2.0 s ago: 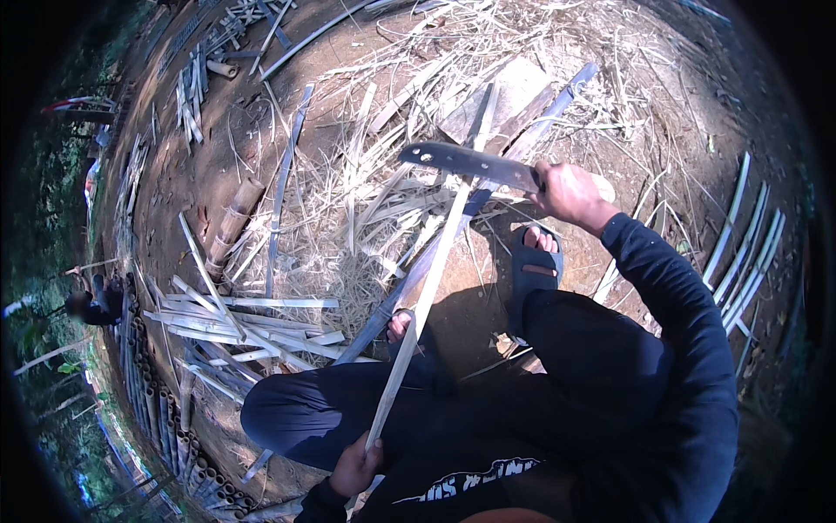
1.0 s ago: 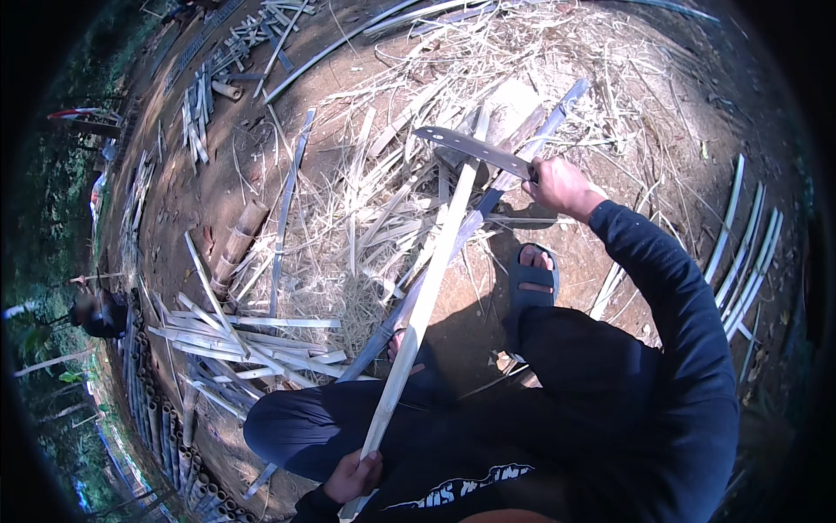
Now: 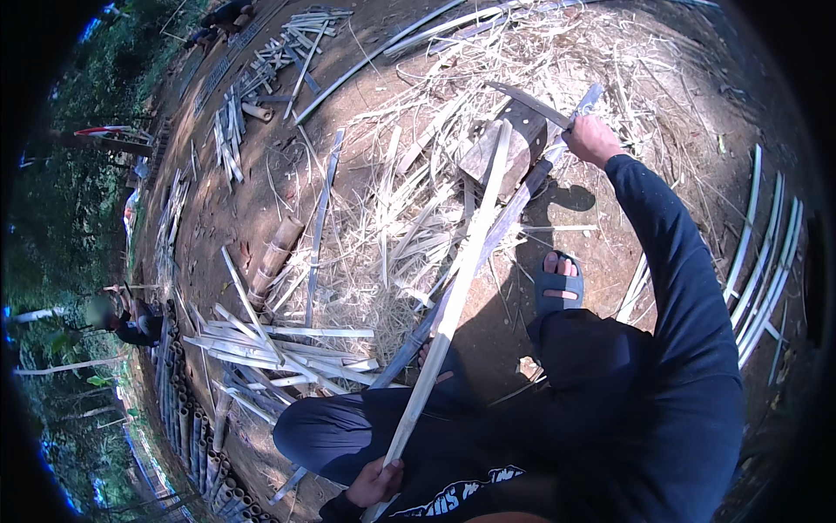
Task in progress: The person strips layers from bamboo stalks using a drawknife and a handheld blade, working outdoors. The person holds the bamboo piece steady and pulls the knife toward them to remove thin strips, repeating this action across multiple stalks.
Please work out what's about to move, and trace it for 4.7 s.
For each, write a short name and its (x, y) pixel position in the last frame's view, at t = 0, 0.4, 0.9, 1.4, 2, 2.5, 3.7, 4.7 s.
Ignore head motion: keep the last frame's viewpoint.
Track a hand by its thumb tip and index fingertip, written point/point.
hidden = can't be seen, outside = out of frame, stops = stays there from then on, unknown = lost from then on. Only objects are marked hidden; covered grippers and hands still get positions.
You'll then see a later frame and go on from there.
machete with holes in the blade and a wooden handle: (549, 112) (564, 183) (557, 225) (557, 225) (557, 225) (568, 191) (514, 252) (525, 194)
long pale bamboo strip: (453, 307) (399, 246) (186, 168) (259, 122) (361, 284) (449, 282) (469, 290) (471, 289)
left hand: (397, 460)/(399, 473) (364, 429)/(372, 445) (226, 236)/(273, 239) (304, 238)/(294, 238) (319, 363)/(326, 396) (446, 280)/(459, 305) (476, 323)/(476, 312) (478, 320)/(478, 309)
right hand: (562, 135)/(580, 139) (570, 212)/(582, 211) (420, 177)/(436, 173) (306, 165)/(310, 175) (413, 180)/(429, 163) (565, 221)/(586, 184) (540, 254)/(509, 226) (540, 224)/(520, 190)

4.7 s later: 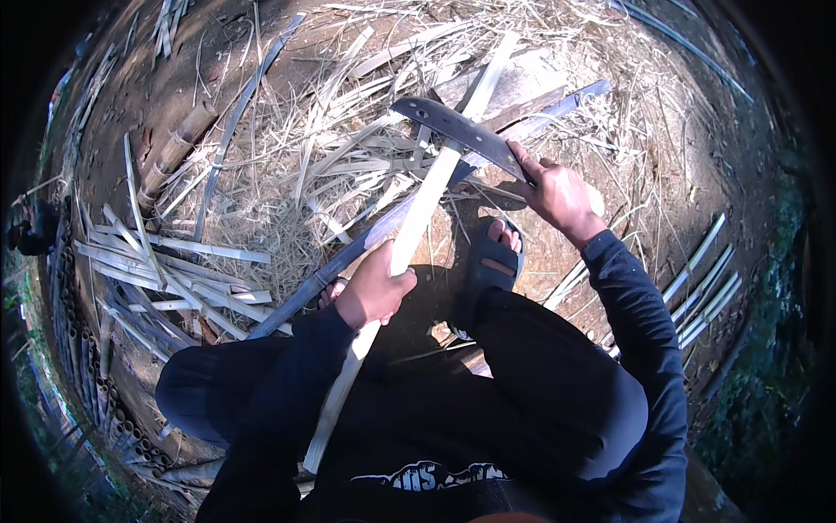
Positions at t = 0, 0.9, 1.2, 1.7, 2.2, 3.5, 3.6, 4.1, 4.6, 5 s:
machete with holes in the blade and a wooden handle: (494, 149) (468, 179) (468, 178) (489, 145) (461, 190) (453, 210) (482, 159) (447, 217) (515, 128) (511, 127)
left hand: (409, 278)/(409, 263) (406, 241)/(413, 264) (400, 244)/(403, 268) (392, 249)/(393, 279) (373, 290)/(370, 321) (373, 309)/(368, 327) stops
right hand: (511, 191)/(503, 146) (502, 209)/(484, 166) (508, 194)/(488, 154) (518, 184)/(509, 141) (514, 187)/(496, 144) (495, 242)/(472, 196) (506, 219)/(496, 167) (503, 227)/(483, 181) (530, 167)/(520, 125) (533, 163)/(521, 125)

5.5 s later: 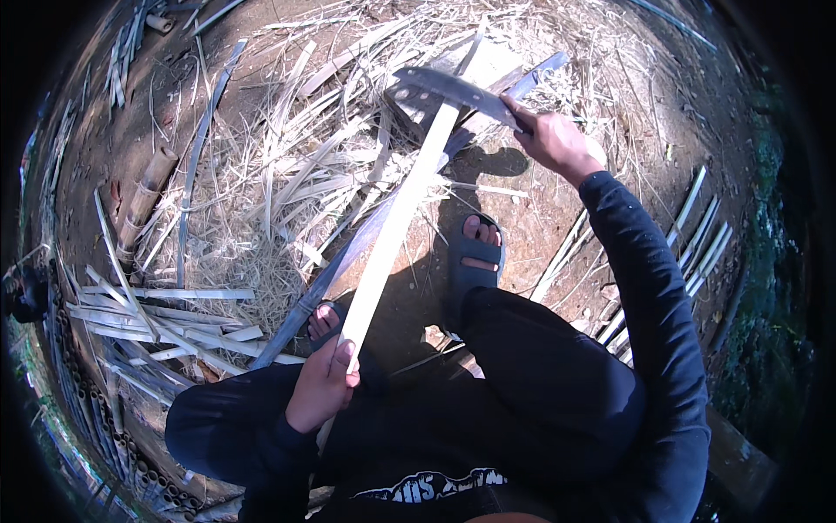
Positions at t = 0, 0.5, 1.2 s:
machete with holes in the blade and a wooden handle: (494, 107) (472, 128) (499, 137)
right hand: (517, 137)/(498, 104) (510, 136)/(497, 106) (524, 181)/(521, 141)

